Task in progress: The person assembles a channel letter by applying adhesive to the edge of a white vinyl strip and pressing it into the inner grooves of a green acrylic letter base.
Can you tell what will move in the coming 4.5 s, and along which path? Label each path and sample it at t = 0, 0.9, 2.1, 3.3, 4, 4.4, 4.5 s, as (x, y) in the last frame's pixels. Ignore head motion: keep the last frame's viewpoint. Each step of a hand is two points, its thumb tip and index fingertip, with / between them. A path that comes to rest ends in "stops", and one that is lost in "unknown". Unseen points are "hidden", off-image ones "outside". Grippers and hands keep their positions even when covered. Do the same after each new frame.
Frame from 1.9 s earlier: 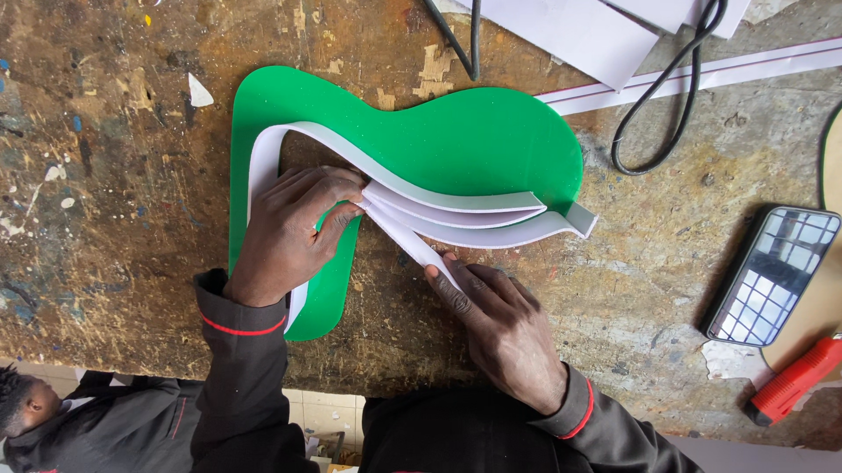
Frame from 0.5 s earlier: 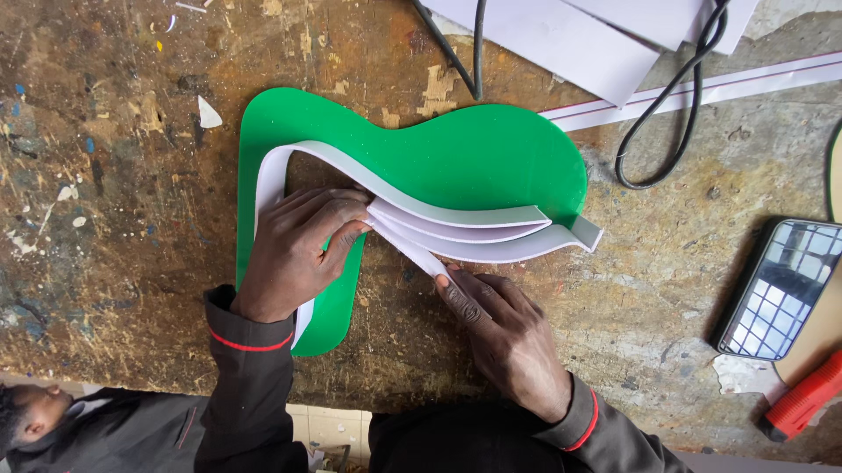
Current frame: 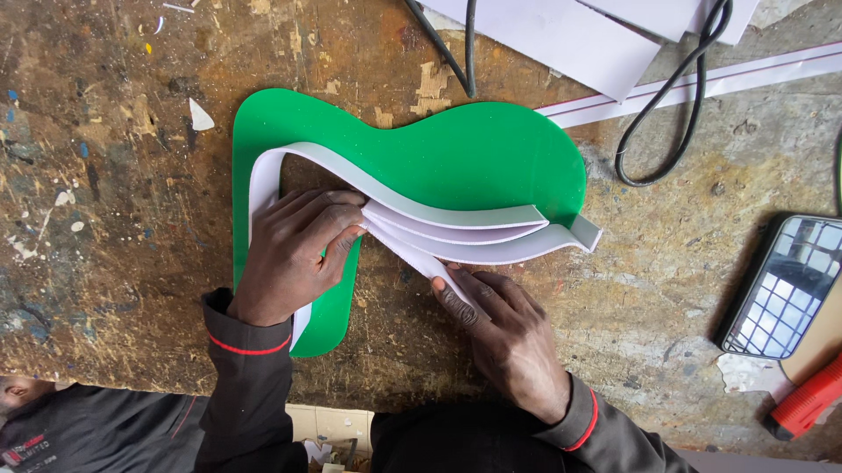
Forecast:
long white vinyl strip: (424, 263) (421, 260) (426, 268) (526, 340) (523, 358) (489, 356) (476, 348)
translucent glue bottle: hidden hidden outside outside (673, 333) (411, 354) (360, 362)
left hand: (359, 217)/(358, 222) (358, 214)/(357, 221) (411, 265)/(349, 224) (408, 246)/(347, 201) (417, 262)/(355, 224) (422, 261)/(364, 226) (412, 260)/(358, 227)
right hand: (484, 318)/(440, 282) (484, 313)/(438, 281) (481, 317)/(433, 280) outside (607, 289)/(659, 243) (422, 304)/(431, 235) (398, 317)/(403, 254)

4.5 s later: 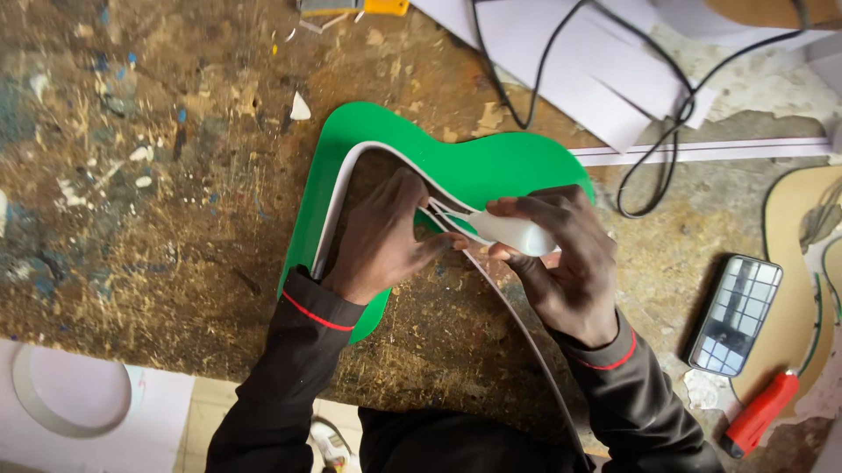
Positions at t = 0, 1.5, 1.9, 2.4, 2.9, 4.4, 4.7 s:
long white vinyl strip: (513, 315) (485, 308) (491, 314) (498, 354) (496, 349) (480, 326) (476, 324)
translucent glue bottle: (513, 233) (446, 249) (440, 260) (399, 276) (378, 263) (388, 227) (379, 227)
left hand: (465, 240)/(427, 207) (466, 244)/(423, 205) (461, 241)/(426, 202) (443, 232)/(428, 193) (441, 230)/(434, 186) (417, 240)/(420, 201) (419, 232)/(420, 198)
right hand: (490, 251)/(503, 201) (456, 255)/(463, 246) (456, 271)/(455, 264) (443, 317)/(425, 287) (424, 295)/(406, 277) (422, 268)/(410, 256) (424, 269)/(409, 249)

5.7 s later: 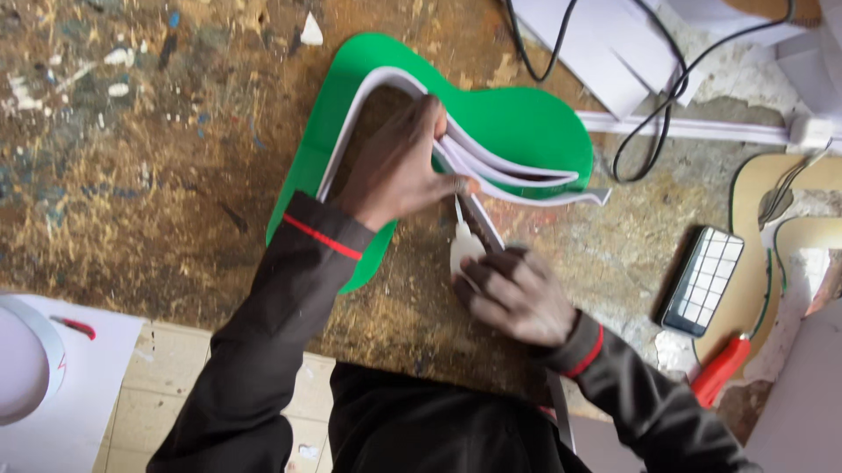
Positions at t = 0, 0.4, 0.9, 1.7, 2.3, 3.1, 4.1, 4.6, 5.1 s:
long white vinyl strip: (487, 229) (475, 205) (473, 204) (523, 307) (509, 262) (455, 172) stops
translucent glue bottle: (466, 252) (455, 222) (451, 222) (644, 233) (628, 211) stops
left hand: (476, 191)/(437, 139) (475, 181)/(436, 150) (472, 184)/(439, 133) (470, 186)/(434, 137) (476, 194)/(442, 138) (483, 177)/(442, 138) stops
right hand: (465, 292)/(464, 291) (453, 254)/(448, 259) (451, 258)/(439, 254) (624, 244)/(651, 218) (513, 288)/(532, 247) (487, 233)/(476, 207) (481, 236)/(471, 205) stops

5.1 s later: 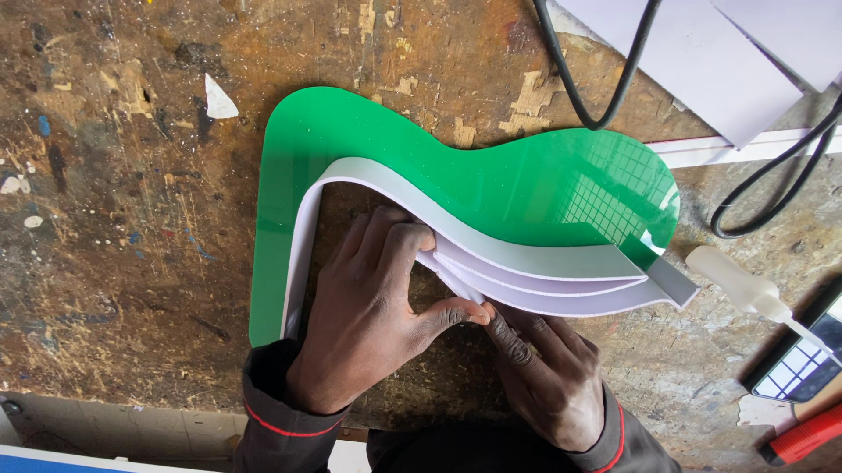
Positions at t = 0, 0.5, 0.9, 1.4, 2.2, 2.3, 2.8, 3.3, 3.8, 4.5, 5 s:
left hand: (495, 318)/(426, 260) (483, 322)/(423, 257) (474, 320)/(415, 268) (471, 309)/(415, 266) (466, 301)/(418, 260) (466, 300)/(418, 260) (411, 273)/(421, 263) (408, 275)/(427, 262) (453, 299)/(430, 266) (466, 295)/(432, 269) (470, 294)/(433, 268)
right hand: (507, 345)/(488, 315) (508, 340)/(488, 313) stops

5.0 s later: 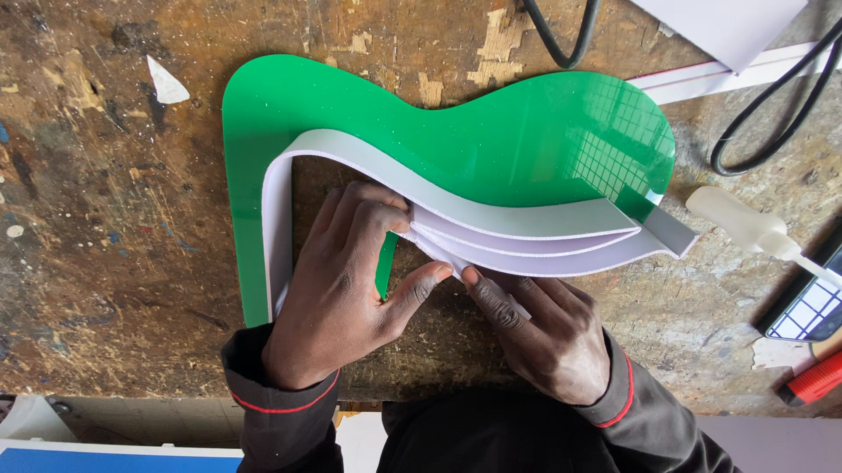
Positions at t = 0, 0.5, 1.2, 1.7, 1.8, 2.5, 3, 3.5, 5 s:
long white vinyl strip: (451, 259) (449, 261) (438, 256) (438, 256) (438, 255) (444, 259) (448, 264) (461, 275) (477, 279)
left hand: (448, 265)/(406, 241) (445, 265)/(406, 240) (441, 270)/(405, 246) (444, 270)/(406, 246) (445, 272)/(406, 247) (448, 272)/(421, 254) (431, 265)/(439, 249) (429, 263)/(425, 256) (392, 267)/(437, 248)
right hand: (501, 302)/(472, 275) (506, 309)/(467, 278) (492, 308)/(458, 277) (496, 312)/(457, 278) (495, 313)/(458, 278) (500, 310)/(457, 278) (494, 312)/(457, 277) (510, 325)/(480, 276) (524, 309)/(486, 296)

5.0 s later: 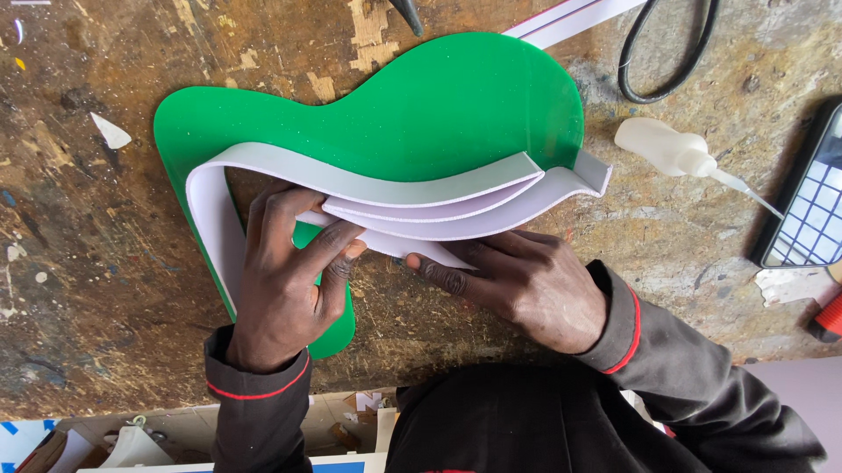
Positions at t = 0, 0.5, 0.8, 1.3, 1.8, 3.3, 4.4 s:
left hand: (326, 250)/(360, 225) (324, 261)/(358, 235) (323, 255)/(357, 233) (323, 255)/(358, 223) (325, 244)/(357, 221) (341, 237)/(363, 217) (354, 246)/(353, 240)

